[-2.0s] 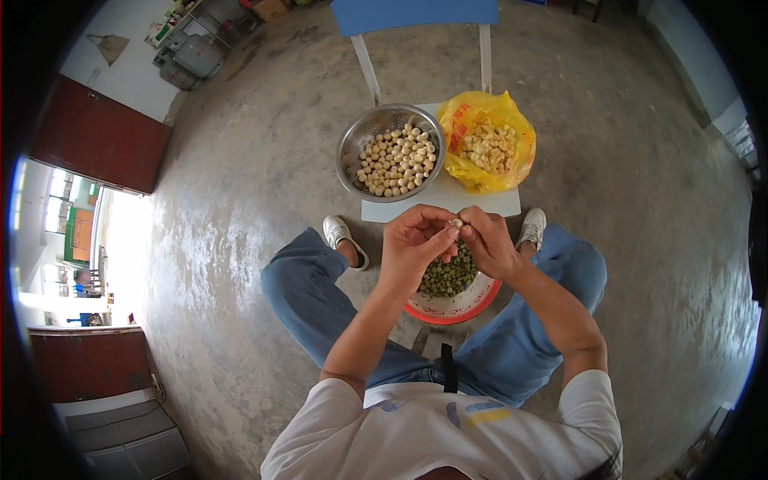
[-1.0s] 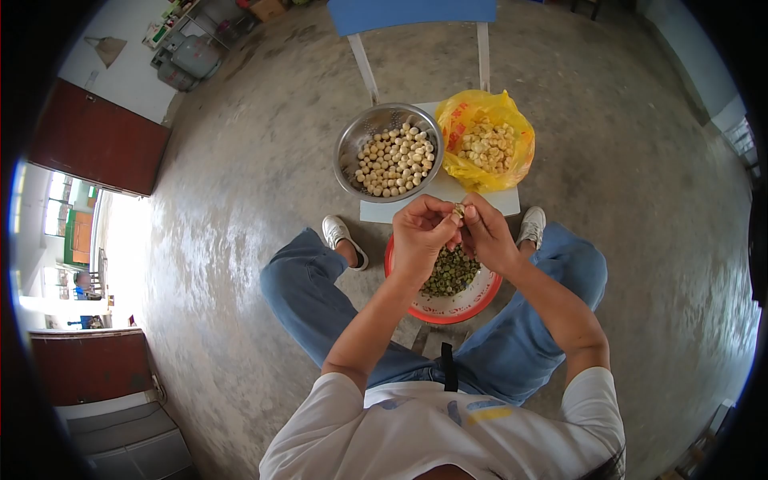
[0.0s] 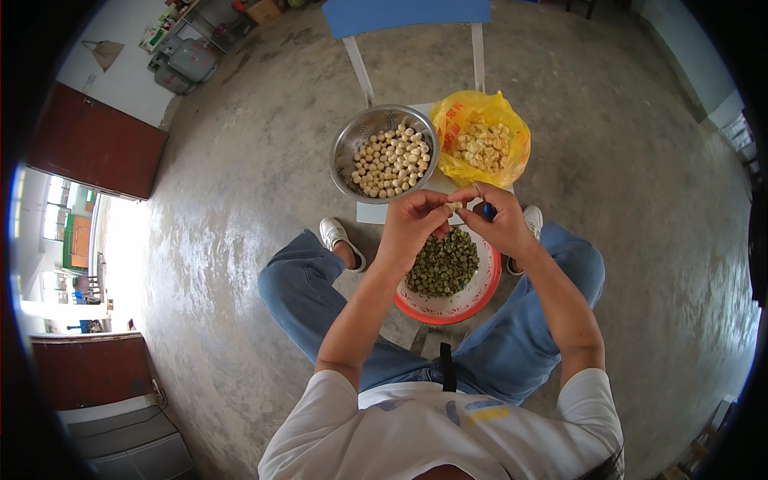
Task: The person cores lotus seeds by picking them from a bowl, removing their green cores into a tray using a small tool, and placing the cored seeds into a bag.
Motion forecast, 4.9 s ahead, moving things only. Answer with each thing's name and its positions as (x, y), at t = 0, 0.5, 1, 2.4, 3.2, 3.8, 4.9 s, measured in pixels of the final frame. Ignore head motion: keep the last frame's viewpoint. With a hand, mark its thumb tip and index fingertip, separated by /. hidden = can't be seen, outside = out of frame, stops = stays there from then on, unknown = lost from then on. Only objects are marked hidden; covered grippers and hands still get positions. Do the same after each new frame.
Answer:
small blue-handled coring tool: (486, 206) (486, 206) (487, 207) (481, 200) (482, 203) (457, 228) (438, 238)
left hand: (447, 210)/(450, 201) (447, 206)/(449, 199) (444, 214)/(447, 197) (445, 213)/(448, 200) (441, 298)/(441, 287) (405, 177)/(392, 173) (415, 225)/(422, 223)
right hand: (463, 213)/(454, 199) (460, 215)/(454, 201) (459, 216)/(456, 201) (463, 211)/(457, 205) (468, 207)/(470, 200) (460, 249)/(464, 243) (445, 250)/(443, 253)

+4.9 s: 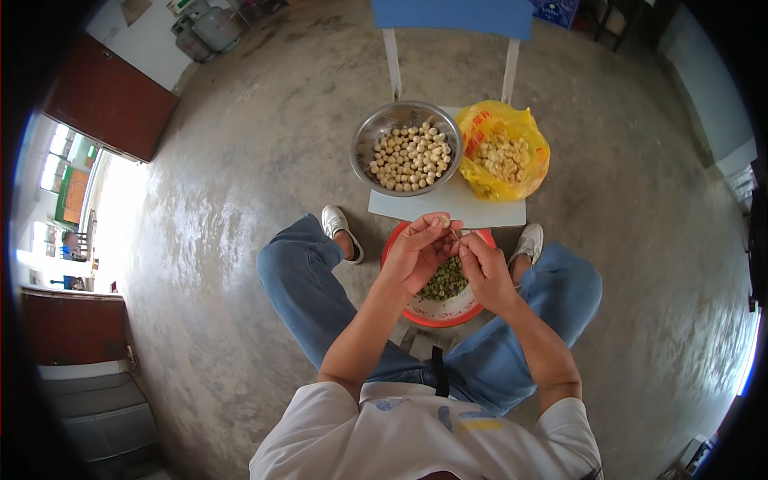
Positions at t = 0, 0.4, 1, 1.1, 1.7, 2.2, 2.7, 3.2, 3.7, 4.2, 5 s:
small blue-handled coring tool: (457, 238) (461, 240) (456, 241) (456, 242) hidden hidden hidden hidden hidden hidden (485, 257)
pale lotus seed: (445, 222) (447, 223) (446, 224) (447, 224) (460, 240) (464, 248) (469, 253) (470, 251) (468, 249) (469, 247) (476, 230)
left hand: (437, 220)/(444, 220) (438, 222)/(446, 221) (440, 224)/(448, 221) (442, 224)/(450, 221) (460, 244)/(465, 235) (465, 257)/(466, 236) (467, 262)/(467, 244) (464, 255)/(467, 247) (465, 252)/(462, 247) (463, 250)/(464, 243) (471, 239)/(471, 231)
right hand: (462, 250)/(459, 253) (463, 250)/(461, 256) (461, 252)/(462, 256) (461, 252)/(461, 256) (464, 257)/(456, 265) (463, 258)/(456, 255) (473, 256)/(470, 259) (471, 255)/(472, 258) (469, 252)/(471, 258) (481, 241)/(471, 257) (482, 235)/(472, 246)

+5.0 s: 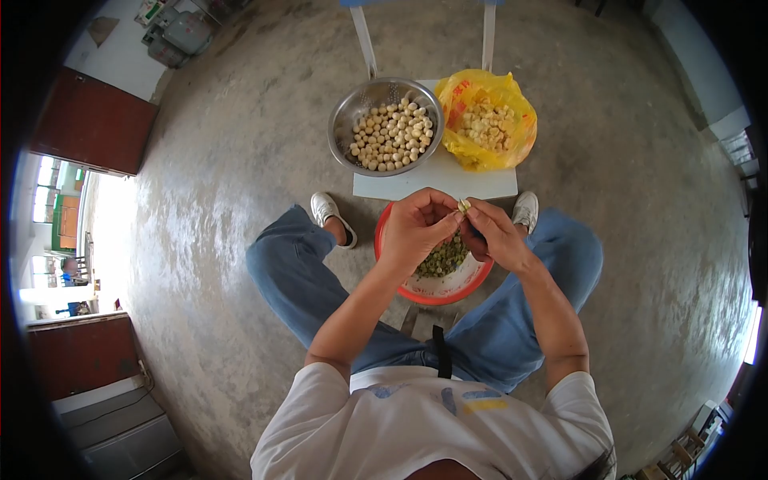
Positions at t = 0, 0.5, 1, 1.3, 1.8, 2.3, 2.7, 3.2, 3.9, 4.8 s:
small blue-handled coring tool: (475, 233) (478, 183) (500, 169) (494, 177) (485, 186) (491, 175) (492, 167) (500, 162) hidden (480, 179)
pale lotus seed: (463, 205) (459, 149) (466, 169) (461, 176) (458, 184) (458, 177) (460, 171) (450, 168) (452, 170) (451, 174)
left hand: (457, 215)/(458, 206) (455, 158)/(455, 151) (459, 172)/(458, 172) (458, 175)/(458, 177) (454, 188)/(457, 186) (451, 172)/(459, 171) (448, 168)/(456, 168) (441, 161)/(449, 157) (443, 175)/(452, 161) (446, 185)/(450, 165)
right hand: (470, 210)/(460, 223) (467, 153)/(456, 171) (472, 175)/(468, 162) (464, 184)/(457, 166) (459, 194)/(453, 177) (468, 182)/(469, 169) (470, 168)/(475, 161) (479, 158)/(478, 145) (454, 183)/(456, 171) (454, 183)/(460, 174)

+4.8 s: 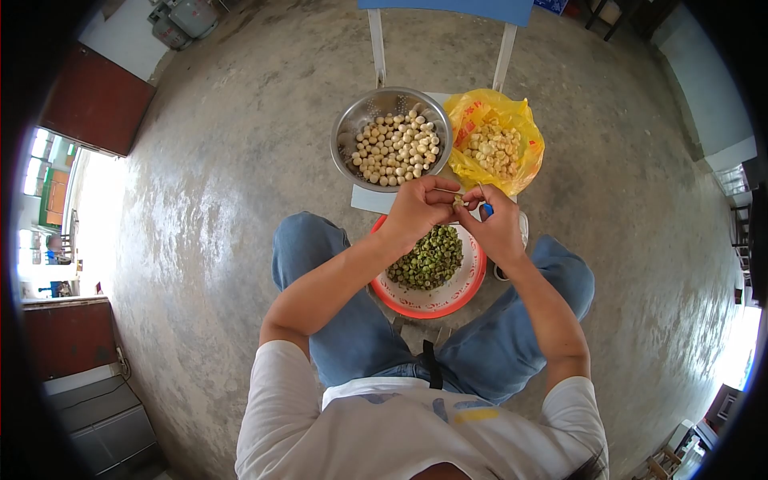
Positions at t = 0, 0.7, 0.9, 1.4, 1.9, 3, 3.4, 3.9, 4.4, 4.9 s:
small blue-handled coring tool: (487, 208) (485, 208) (491, 206) (523, 180) (502, 199) (448, 195) (449, 193) (454, 195) (459, 197) (452, 198)
left hand: (453, 210)/(458, 190) (451, 198)/(455, 199) (448, 194)/(451, 195) (439, 269)/(443, 260) (450, 236)/(459, 231) (434, 173)/(449, 175) (431, 172)/(441, 177) (435, 181)/(441, 181) (447, 179)/(451, 182) (446, 183)/(451, 182)
right hand: (461, 209)/(468, 200) (461, 209)/(467, 203) (466, 205)/(471, 202) (505, 176)/(510, 169) (484, 200)/(487, 198) (454, 208)/(450, 211) (454, 208)/(448, 201) (456, 224)/(449, 203) (463, 217)/(459, 198) (459, 216)/(451, 199)

